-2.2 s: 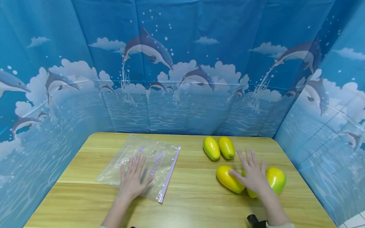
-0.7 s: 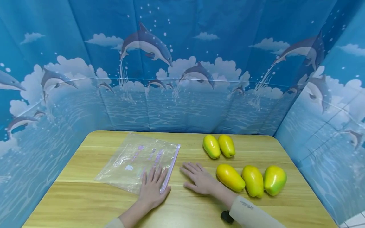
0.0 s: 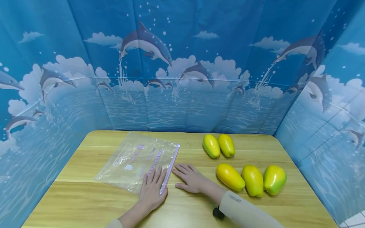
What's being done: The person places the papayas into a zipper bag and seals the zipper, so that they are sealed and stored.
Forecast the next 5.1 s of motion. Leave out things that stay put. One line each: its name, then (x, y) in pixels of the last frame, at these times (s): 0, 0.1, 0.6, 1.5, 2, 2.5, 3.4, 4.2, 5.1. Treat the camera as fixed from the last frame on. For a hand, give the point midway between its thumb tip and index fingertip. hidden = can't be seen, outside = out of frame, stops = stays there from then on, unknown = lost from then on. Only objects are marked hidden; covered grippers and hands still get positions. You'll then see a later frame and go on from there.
left hand: (172, 178) (172, 178) (171, 179) (171, 182) (172, 182) (171, 184) (172, 183) (169, 178) (163, 174)

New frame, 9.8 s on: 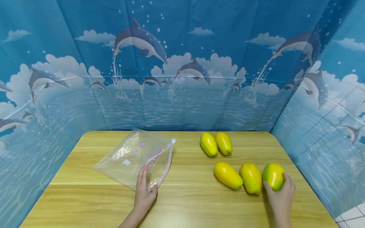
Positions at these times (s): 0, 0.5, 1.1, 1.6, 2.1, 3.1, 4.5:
yellow-green papaya: (274, 177) (272, 176) (271, 176) (271, 170) (249, 157) (193, 165) (168, 165)
right hand: (281, 178) (282, 180) (282, 179) (281, 173) (260, 162) (203, 168) (177, 166)

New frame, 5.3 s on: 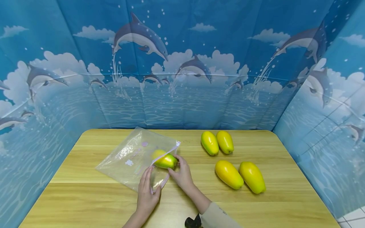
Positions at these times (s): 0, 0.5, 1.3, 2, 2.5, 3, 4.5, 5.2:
yellow-green papaya: (164, 160) (162, 157) (159, 154) (159, 157) stops
right hand: (176, 162) (175, 160) (173, 158) (179, 161) (206, 159) (241, 164) (265, 184) (265, 182)

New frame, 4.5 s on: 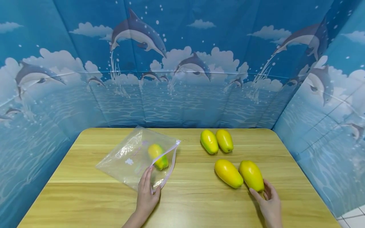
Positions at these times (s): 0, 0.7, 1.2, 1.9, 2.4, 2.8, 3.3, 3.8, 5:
yellow papaya: (252, 175) (252, 175) (254, 174) (239, 161) (212, 160) (194, 163) (180, 164) (175, 163) (168, 156)
right hand: (265, 183) (264, 181) (267, 179) (251, 167) (224, 165) (205, 168) (191, 168) (186, 166) (178, 160)

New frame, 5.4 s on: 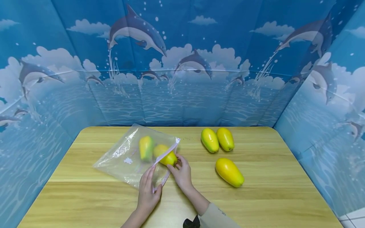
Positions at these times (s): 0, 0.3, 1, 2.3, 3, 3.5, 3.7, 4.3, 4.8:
right hand: (177, 160) (177, 160) (174, 157) (191, 157) (232, 163) (247, 172) (243, 174) (239, 173) (240, 173)

